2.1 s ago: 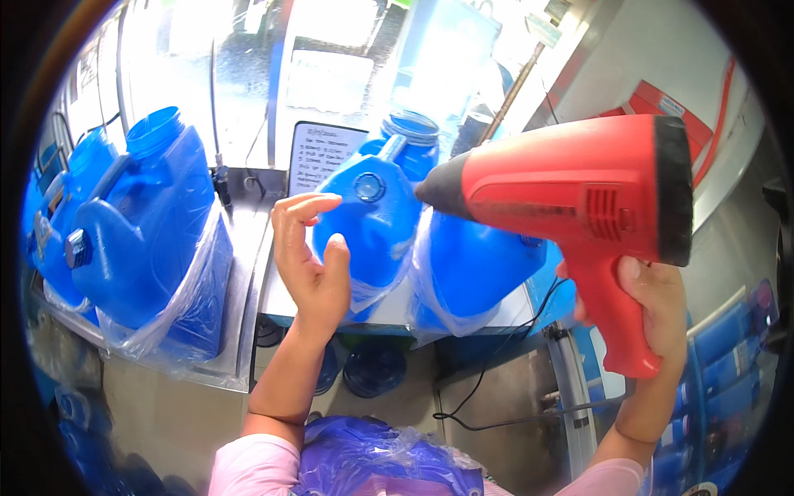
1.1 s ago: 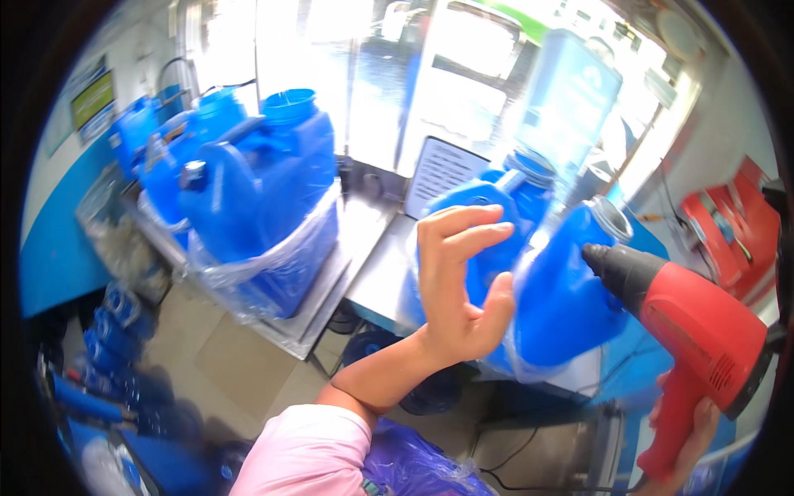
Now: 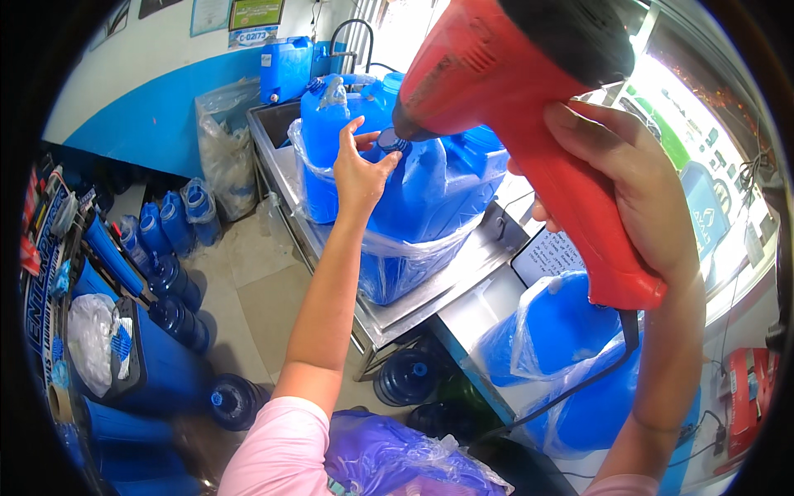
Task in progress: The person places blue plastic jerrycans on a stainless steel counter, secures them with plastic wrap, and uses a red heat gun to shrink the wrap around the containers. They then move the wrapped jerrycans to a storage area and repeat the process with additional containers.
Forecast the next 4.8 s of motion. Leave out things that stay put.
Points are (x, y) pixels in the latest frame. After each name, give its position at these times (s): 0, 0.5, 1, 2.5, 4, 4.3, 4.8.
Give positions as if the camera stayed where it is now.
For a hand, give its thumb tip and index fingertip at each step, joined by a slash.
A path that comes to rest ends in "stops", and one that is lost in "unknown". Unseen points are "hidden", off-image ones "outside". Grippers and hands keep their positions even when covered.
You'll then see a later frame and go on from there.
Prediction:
red heat gun: (515, 99) (464, 86) (452, 79) (600, 443) hidden hidden hidden
aluminium-framed glass door: outside outside outside outside outside outside (122, 492)
left hand: (398, 156)/(361, 119) (254, 185)/(207, 164) (260, 233)/(213, 191) (493, 427)/(507, 415) (347, 433)/(375, 465) (218, 420)/(185, 456) (203, 432)/(182, 437)
right hand: (542, 106)/(522, 129) (468, 73)/(490, 96) (465, 71)/(486, 113) (603, 446)/(615, 442) (319, 467)/(323, 467) (163, 443)/(160, 478) unknown

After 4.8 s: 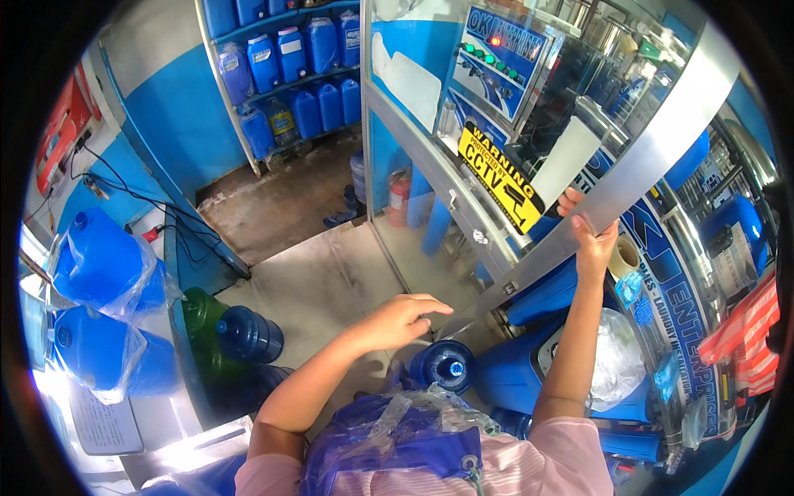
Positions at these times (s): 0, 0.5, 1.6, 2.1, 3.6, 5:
clear plastic bag: (146, 279) (146, 279) (146, 279) (128, 273) (131, 258) (76, 258)
aluminium-framed glass door: (521, 211) (533, 201) (358, 58) hidden hidden hidden
left hand: (424, 327)/(451, 314) (419, 324)/(438, 310) (164, 289)/(155, 279) (114, 258)/(114, 258) (112, 255)/(110, 256) (48, 327)/(43, 327)
right hand: (573, 215)/(587, 193) (599, 210)/(618, 177) (232, 229)/(217, 227) (101, 203)/(94, 207) (58, 273)/(55, 282) (42, 200)/(36, 208)

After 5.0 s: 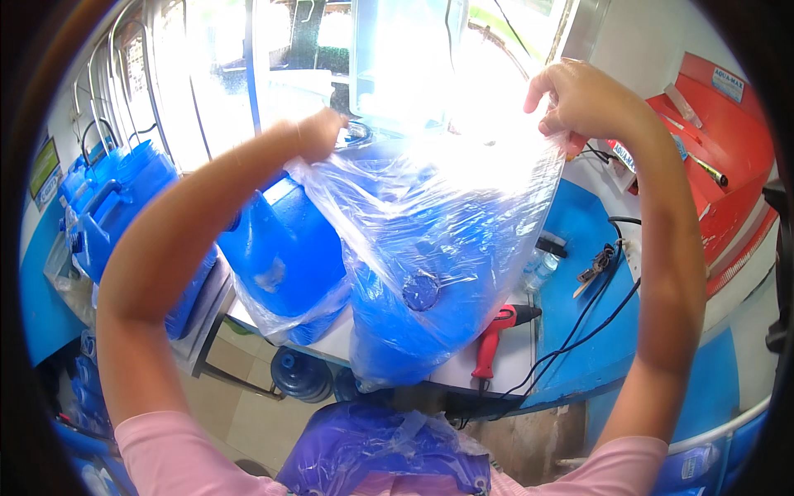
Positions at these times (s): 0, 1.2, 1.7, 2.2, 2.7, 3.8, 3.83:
clear plastic bag: (434, 236) (434, 242) (430, 245) (434, 241) (435, 252) (428, 268) (427, 269)
left hand: (325, 150)/(347, 133) (508, 133)/(487, 136) (468, 124)/(465, 106) (467, 128)/(477, 129) (461, 137)/(470, 145) (468, 170)/(477, 166) (456, 178)/(464, 174)
right hand: (550, 125)/(539, 107) (504, 109)/(492, 99) (466, 145)/(469, 142) (514, 138)/(501, 118) (551, 169)/(553, 123) (482, 161)/(484, 134) (485, 168)/(488, 141)

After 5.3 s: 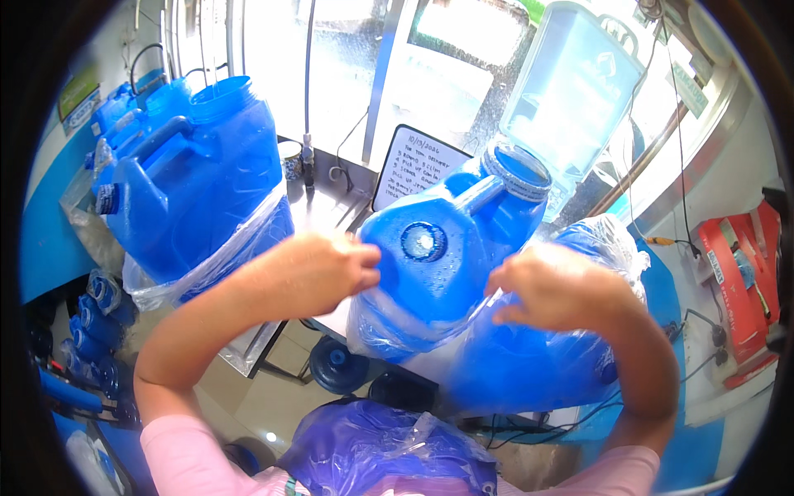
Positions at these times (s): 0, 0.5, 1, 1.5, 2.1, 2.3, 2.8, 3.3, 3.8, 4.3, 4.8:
clear plastic bag: (403, 329) (401, 334) (415, 309) (422, 249) (438, 261) (440, 251) (442, 221) (454, 208) (454, 204) (456, 222) (449, 231)
left hand: (342, 290)/(350, 287) (356, 314)/(366, 311) (384, 283)/(386, 261) (387, 179)/(380, 170) (426, 182)/(424, 177) (478, 133)/(488, 122) (446, 89)/(454, 64) (479, 51)/(493, 22) (486, 41)/outside (513, 71)/(533, 79) (558, 108)/(549, 122)
right hand: (506, 314)/(502, 291) (415, 355)/(430, 348) (461, 319)/(486, 311) (457, 184)/(482, 180) (533, 288)/(534, 290) (544, 259)/(556, 257) (549, 257)/(546, 249) (621, 174)/(627, 167) (642, 104)/(655, 91) (614, 134)/(596, 118) (551, 126)/(555, 107)

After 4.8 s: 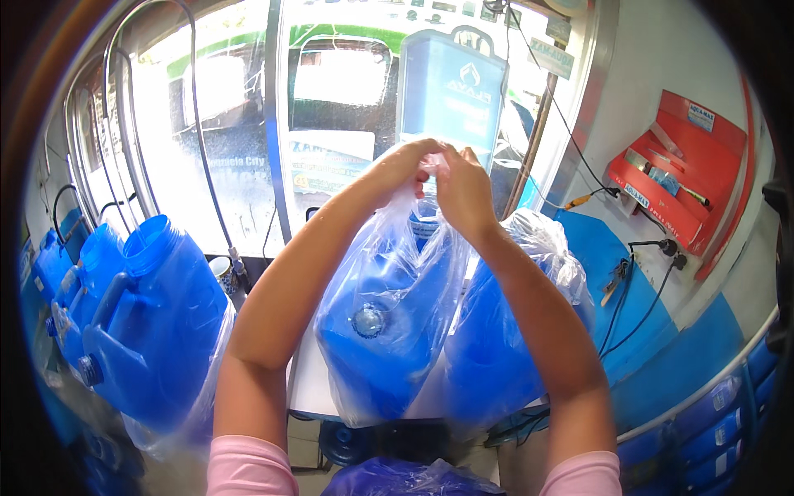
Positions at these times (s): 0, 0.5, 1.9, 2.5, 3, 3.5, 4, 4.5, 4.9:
blue jerrycan with white lid: (509, 322) (509, 322) (509, 322) (509, 322) (517, 330) (509, 327) (509, 332) (519, 338) (528, 340)
clear plastic bag: (521, 298) (521, 298) (521, 298) (521, 298) (524, 305) (516, 307) (514, 316) (521, 318) (531, 320)
clear plastic bag: (387, 291) (390, 291) (384, 302) (385, 300) (390, 313) stops
left hand: (436, 146)/(433, 161) (433, 183)/(450, 135) (428, 199)/(429, 177) (383, 231)/(396, 222) (450, 426)/(456, 402) (450, 415)/(446, 392) (434, 411)/(441, 405) (457, 435)/(464, 421) (488, 456)/(495, 444)
right hand: (437, 164)/(434, 145) (443, 157)/(429, 165) (445, 209)/(444, 191) (470, 188)/(475, 190) (567, 236)/(571, 250) (558, 227)/(558, 240) (513, 268)/(516, 263) (548, 297)/(534, 281) (560, 316)/(553, 294)

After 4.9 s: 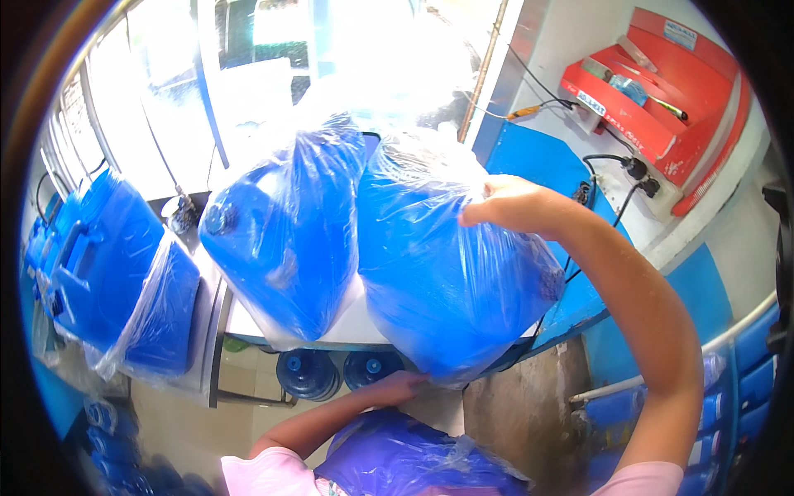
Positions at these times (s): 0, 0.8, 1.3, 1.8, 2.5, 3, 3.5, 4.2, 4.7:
blue jerrycan with white lid: (449, 260) (452, 288) (465, 376) (472, 467) (526, 427) (568, 437) (612, 482) outside outside
clear plastic bag: (447, 236) (438, 281) (455, 365) (474, 448) (529, 425) (569, 436) (611, 482) outside outside
left hand: (413, 393)/(426, 380) (449, 261)/(514, 219) (464, 367)/(492, 341) (439, 483)/(460, 470) (506, 430)/(511, 426) (559, 435)/(564, 432) (606, 474)/(613, 473) outside outside
right hand: (463, 226)/(465, 203) (465, 271)/(466, 245) (494, 385)/(486, 368) (459, 486)/(458, 480) (498, 439)/(496, 440) (550, 440)/(547, 439) (600, 477)/(598, 475) outside outside

